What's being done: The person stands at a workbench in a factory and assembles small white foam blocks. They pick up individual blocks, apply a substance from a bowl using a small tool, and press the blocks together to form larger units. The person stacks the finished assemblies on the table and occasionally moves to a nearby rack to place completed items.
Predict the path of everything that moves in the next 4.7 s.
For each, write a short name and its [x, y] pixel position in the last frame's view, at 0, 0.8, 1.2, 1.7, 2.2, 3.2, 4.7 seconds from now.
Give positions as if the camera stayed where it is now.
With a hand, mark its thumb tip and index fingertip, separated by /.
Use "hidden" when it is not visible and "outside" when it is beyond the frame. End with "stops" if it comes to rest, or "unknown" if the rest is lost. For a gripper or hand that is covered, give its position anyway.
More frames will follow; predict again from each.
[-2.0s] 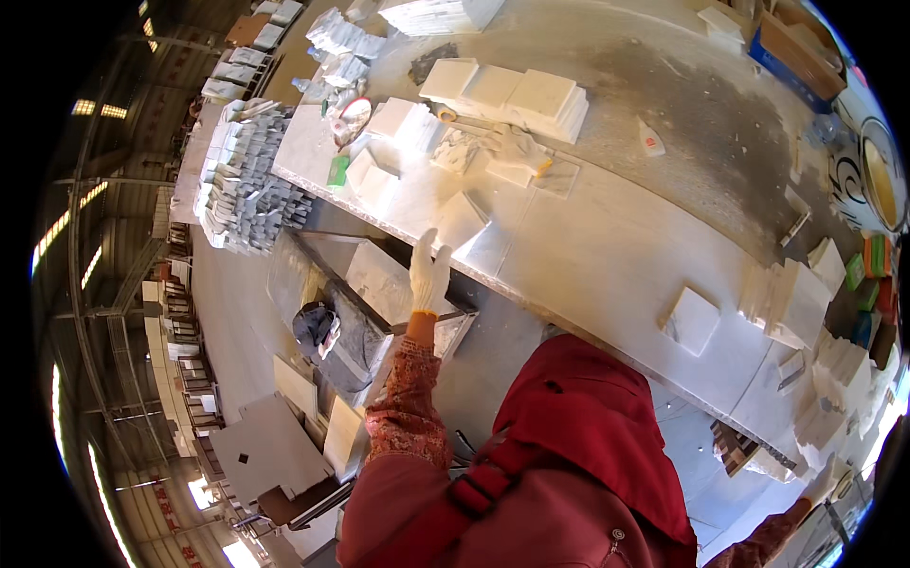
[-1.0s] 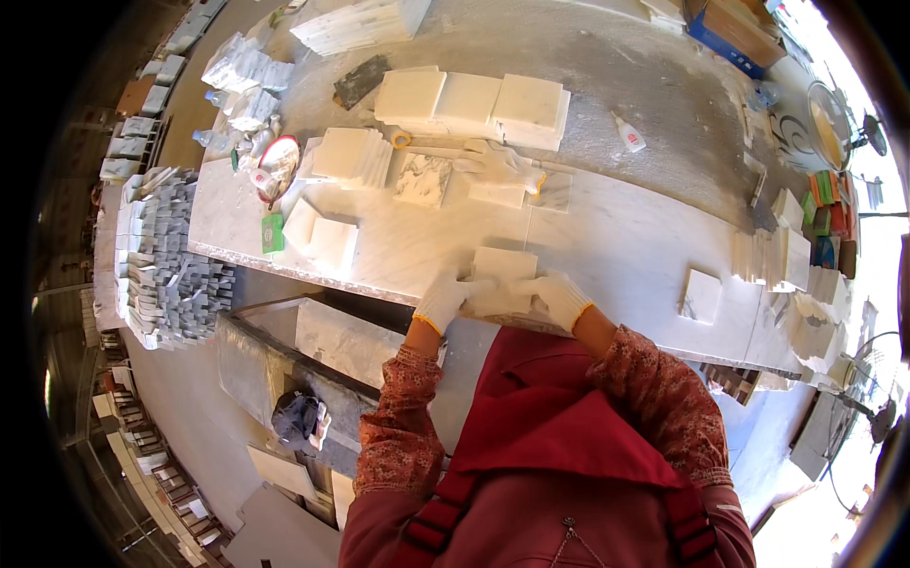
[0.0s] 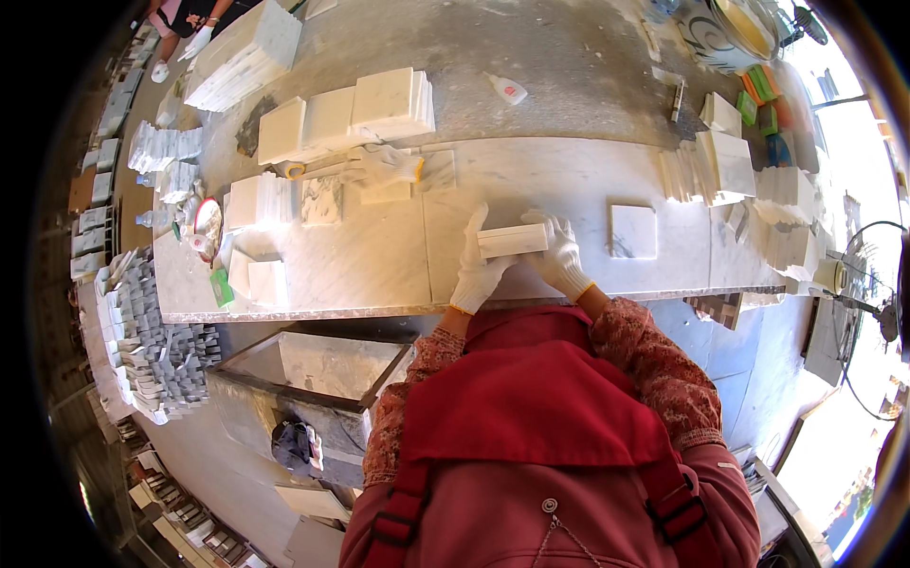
stack of white square tiles: [513, 240] [525, 231] [521, 221] [504, 207] stops
white square tile: hidden hidden [531, 262] [578, 261] [571, 245] [530, 209] [481, 271]
white square tile: hidden hidden hidden hidden hidden [592, 229] [538, 267]
left hand: [516, 256]/[485, 209] [502, 233]/[503, 216] [500, 224]/[502, 209] [489, 195]/[482, 200] [544, 231]/[551, 225] [464, 156]/[487, 171] [462, 274]/[450, 260]
right hand: [524, 250]/[528, 217] [552, 260]/[543, 230] [546, 262]/[540, 248] [598, 270]/[585, 271] [584, 264]/[575, 261] [619, 253]/[611, 243] [556, 282]/[571, 256]

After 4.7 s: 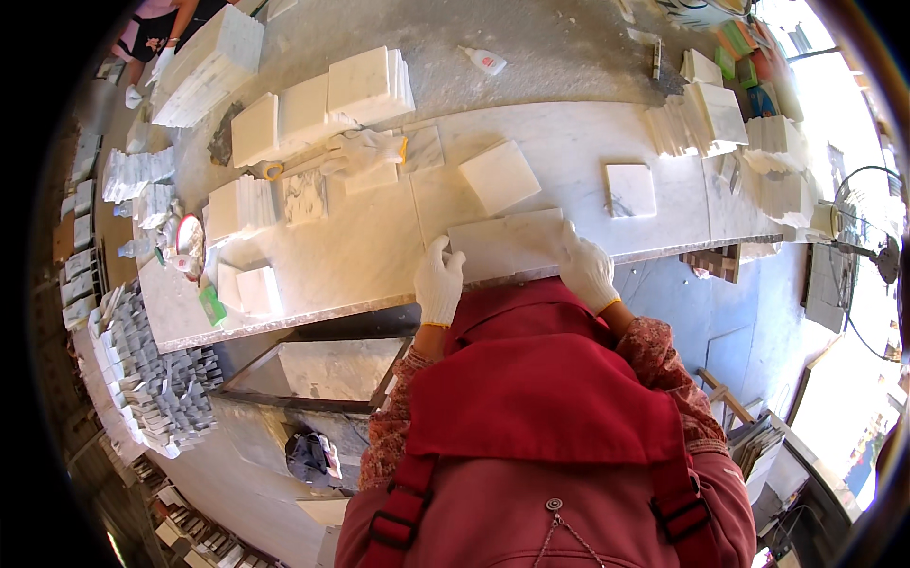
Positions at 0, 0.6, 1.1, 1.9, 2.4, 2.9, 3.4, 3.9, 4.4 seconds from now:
stack of white square tiles: [500, 177] [500, 177] [500, 177] [500, 177] [500, 177] [500, 177] [508, 167] [520, 166] [376, 249]
white square tile: [536, 239] [529, 246] [520, 241] [749, 221] hidden hidden hidden hidden hidden
left hand: [460, 253]/[445, 241] [434, 261]/[414, 242] [458, 243]/[446, 238] [653, 213]/[644, 201] [548, 246]/[539, 239] [478, 196]/[455, 197] [506, 190]/[485, 177] [510, 179]/[497, 159] [371, 258]/[363, 244]
right hand: [558, 250]/[569, 223] [601, 301]/[605, 286] [540, 246]/[545, 247] [779, 229]/[767, 219] [799, 201]/[808, 205] [543, 187]/[542, 170] [536, 163]/[536, 158] [544, 175]/[541, 163] [411, 247]/[412, 244]

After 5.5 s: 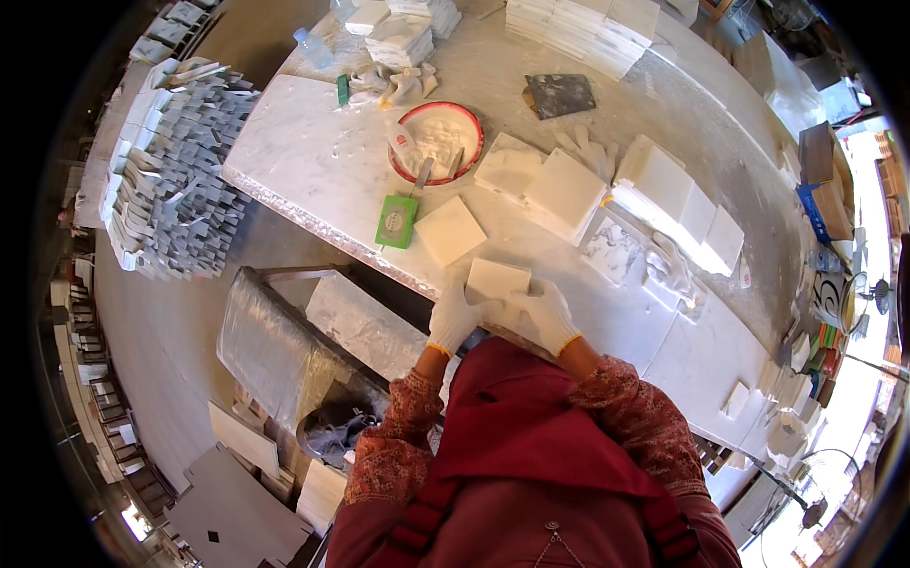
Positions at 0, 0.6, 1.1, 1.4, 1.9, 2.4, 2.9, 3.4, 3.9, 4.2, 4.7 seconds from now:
stack of white square tiles: [499, 280] [518, 302] [531, 304] [533, 302] [565, 205] [574, 176] [575, 172] hidden hidden hidden hidden
small stack of white square tiles: [496, 302] [524, 317] [535, 312] [537, 312] hidden hidden hidden hidden hidden hidden hidden
white square tile: [451, 231] [451, 231] [451, 231] [451, 231] [451, 231] [450, 230] [560, 163] [579, 170] stops
white tile with grey veining: [735, 399] [735, 399] [735, 399] [735, 399] [735, 399] [735, 399] [735, 399] [735, 399] [731, 392] [730, 400] [751, 389]
left hand: [500, 302]/[470, 277] [521, 330]/[494, 300] [528, 314]/[505, 275] [529, 303]/[514, 274] [483, 228]/[449, 189] [472, 252]/[448, 197] [595, 176]/[542, 127] [578, 223]/[564, 179] [599, 329]/[595, 300] [683, 373]/[684, 347] [747, 382]/[744, 371]
right hand: [510, 296]/[515, 285] [535, 319]/[539, 282] [535, 317]/[553, 275] [539, 315]/[552, 276] [583, 213]/[571, 212] [591, 191]/[613, 178] [560, 283]/[565, 263] [644, 357]/[650, 350] [714, 395]/[742, 395] [735, 402]/[732, 399] [745, 390]/[736, 381]

